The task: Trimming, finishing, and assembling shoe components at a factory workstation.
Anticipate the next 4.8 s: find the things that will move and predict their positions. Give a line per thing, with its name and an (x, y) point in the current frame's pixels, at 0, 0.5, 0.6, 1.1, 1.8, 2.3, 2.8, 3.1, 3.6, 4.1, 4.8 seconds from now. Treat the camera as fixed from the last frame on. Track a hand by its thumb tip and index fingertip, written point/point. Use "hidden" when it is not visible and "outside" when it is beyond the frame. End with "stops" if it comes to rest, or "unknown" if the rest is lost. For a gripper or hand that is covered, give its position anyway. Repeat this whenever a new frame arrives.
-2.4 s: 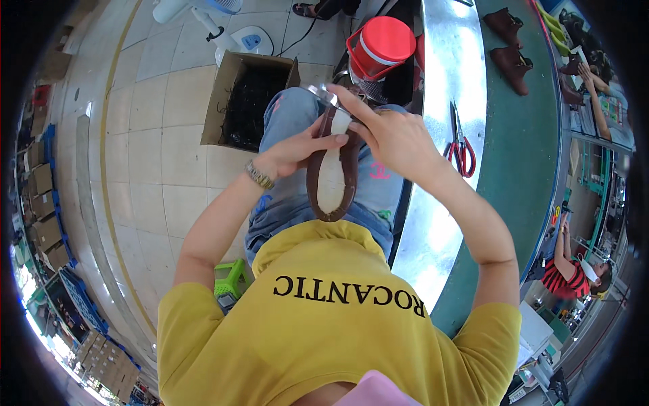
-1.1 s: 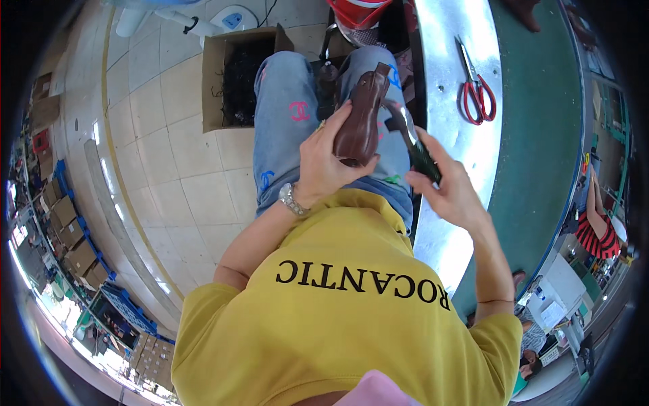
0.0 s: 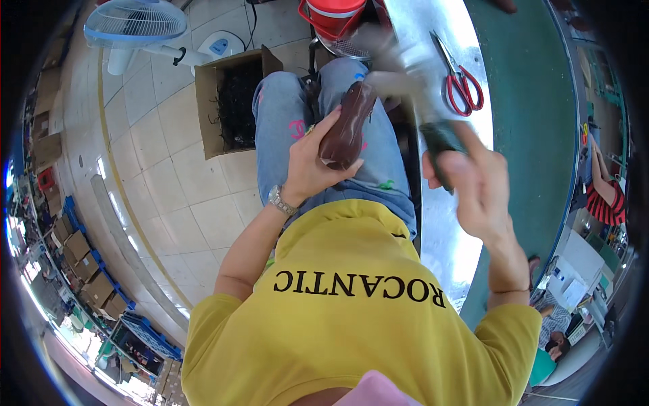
brown leather ankle boot: (347, 127) (351, 131) (342, 129) (331, 133) (339, 147) (330, 159) (341, 138) (338, 137) (337, 134) (334, 142) (522, 133)
green-handled lasting pliers: (424, 117) (380, 151) (387, 137) (446, 126) (443, 142) stops
left hand: (358, 163)/(340, 111) (357, 167)/(346, 114) (353, 165)/(339, 111) (356, 169)/(316, 120) (348, 199)/(311, 127) (351, 182)/(322, 107) (320, 113)/(333, 101) (351, 125)/(341, 100) (339, 106)/(341, 102) (347, 121)/(341, 107) (334, 90)/(337, 83)
right hand: (435, 156)/(428, 134) (397, 180)/(398, 168) (412, 170)/(413, 150) (446, 156)/(450, 143) (328, 114)/(339, 108) (317, 118)/(334, 128) (363, 83)/(344, 93) (352, 91)/(339, 90) (340, 183)/(359, 138) (337, 192)/(357, 148) (523, 139)/(530, 145)

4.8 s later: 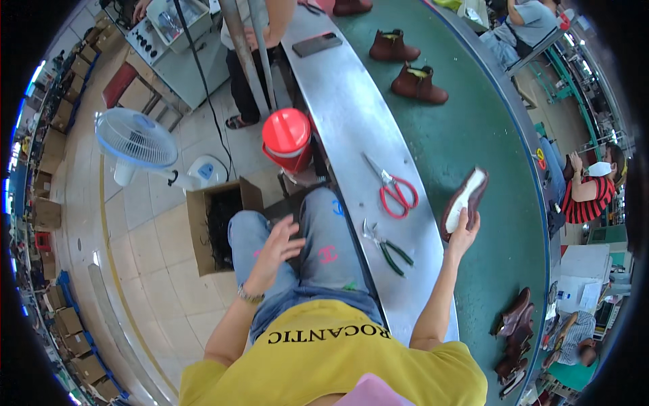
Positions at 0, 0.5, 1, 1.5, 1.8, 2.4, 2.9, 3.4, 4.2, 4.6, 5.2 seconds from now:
brown leather ankle boot: (464, 203) (472, 226) stops
brown leather ankle boot: (418, 85) (418, 85) (414, 98) (310, 263) (300, 278) (253, 252) (274, 262) (275, 263) (276, 259) (274, 258) (280, 259)
green-handled lasting pliers: (385, 247) (385, 247) (385, 247) (385, 247) (385, 243) (383, 237) (358, 247) (291, 240) (267, 187) (280, 190) (280, 204)
left hand: (285, 229)/(291, 219) (296, 251)/(301, 245) (276, 258)/(278, 246) (317, 298)/(300, 221) (312, 311)/(288, 245) (255, 283)/(245, 252) (258, 232)/(272, 227) (262, 223)/(257, 211) (262, 237)/(266, 216) (260, 229)/(262, 218) (284, 259)/(273, 230)
right hand: (462, 211)/(475, 210) (411, 99)/(422, 92) (429, 82)/(428, 87) (317, 209)/(324, 220) (301, 237)/(304, 242) (387, 253)/(396, 231) (354, 251)/(350, 236) (294, 246)/(292, 220) (287, 213)/(276, 165) (290, 220)/(275, 176) (299, 222)/(277, 178)

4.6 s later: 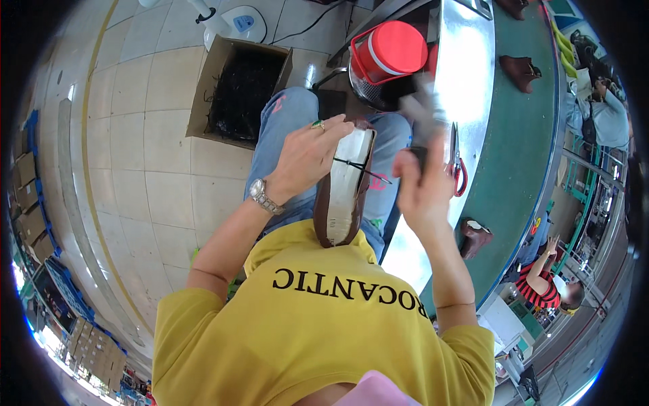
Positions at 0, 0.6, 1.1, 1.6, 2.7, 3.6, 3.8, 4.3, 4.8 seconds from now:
brown leather ankle boot: (344, 185) (340, 183) (357, 194) (347, 208) (294, 157) (345, 187) stops
green-handled lasting pliers: (424, 132) (413, 145) (390, 204) (373, 212) (423, 210) stops
red-handled scissors: (457, 164) (457, 164) (457, 164) (457, 164) (456, 167) (385, 256) (374, 245) (441, 179) (455, 148)
black zip tie: (361, 168) (361, 168) (361, 168) (361, 168) (361, 168) (361, 168) (361, 168) (358, 159) (223, 113)
left hand: (336, 138)/(347, 127) (350, 189)/(336, 140) (338, 226)/(343, 155) (337, 248)/(337, 161) (264, 179)/(272, 158) (341, 177)/(322, 150) (339, 176)/(323, 151) (338, 156)/(339, 148) (202, 112)/(190, 92)
right hand: (395, 159)/(423, 111) (403, 168)/(427, 117) (346, 243)/(384, 193) (334, 244)/(364, 207) (451, 179)/(462, 174) (411, 257)/(372, 267) (381, 225)/(363, 257) (431, 175)/(439, 178) (446, 172)/(455, 164)

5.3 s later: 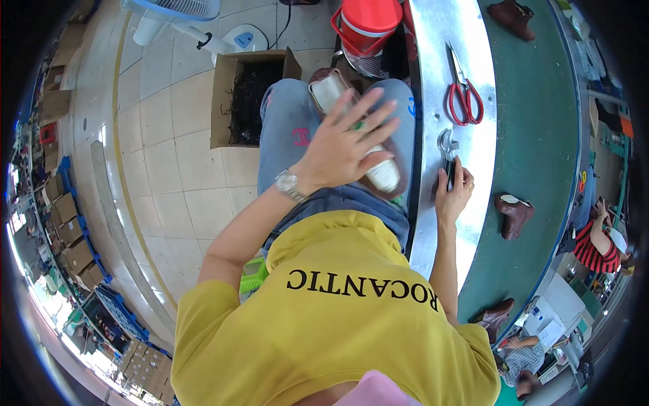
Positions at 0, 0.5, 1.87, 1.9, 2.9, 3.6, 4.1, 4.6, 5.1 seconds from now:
brown leather ankle boot: (355, 132) (400, 84) (378, 93) (375, 91) (370, 89) (374, 84) (370, 80) (359, 124) (314, 147)
green-handled lasting pliers: (448, 159) (458, 161) (431, 89) (433, 92) (416, 67) (387, 85) (368, 68) (410, 103) (345, 150)
left hand: (389, 156)/(400, 121) (404, 70)/(387, 65) (389, 111)/(394, 78) (389, 110)/(394, 76) (391, 110)/(392, 85) (357, 102)/(358, 70) (355, 113)/(326, 58) (346, 159)/(299, 87) (298, 143)/(298, 140)
right hand: (443, 171)/(458, 158) (449, 162)/(449, 147) (441, 106)/(444, 67) (437, 112)/(436, 73) (419, 107)/(420, 59) (400, 115)/(396, 66) (373, 102)/(381, 48) (420, 126)/(421, 88) (370, 174)/(351, 127)

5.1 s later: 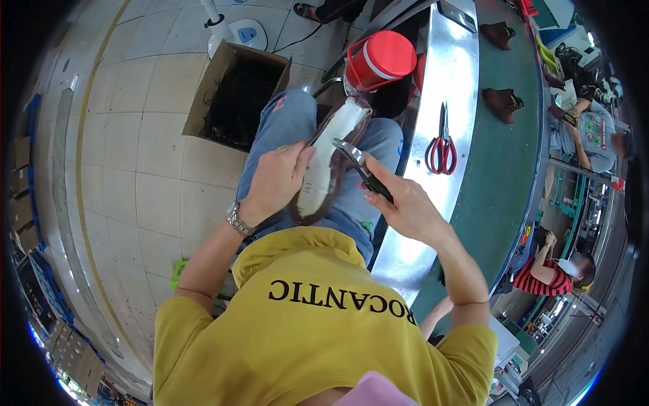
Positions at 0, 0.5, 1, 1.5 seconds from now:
brown leather ankle boot: (329, 160) (332, 167) (325, 169) (323, 173)
green-handled lasting pliers: (363, 171) (350, 178) (353, 121) (355, 122)
left hand: (311, 153)/(307, 150) (317, 142)/(327, 133) (336, 139)/(331, 119) (338, 148)/(335, 125)
right hand: (371, 196)/(366, 153) (361, 201)/(348, 161) (362, 139)/(345, 99) (357, 148)/(350, 98)

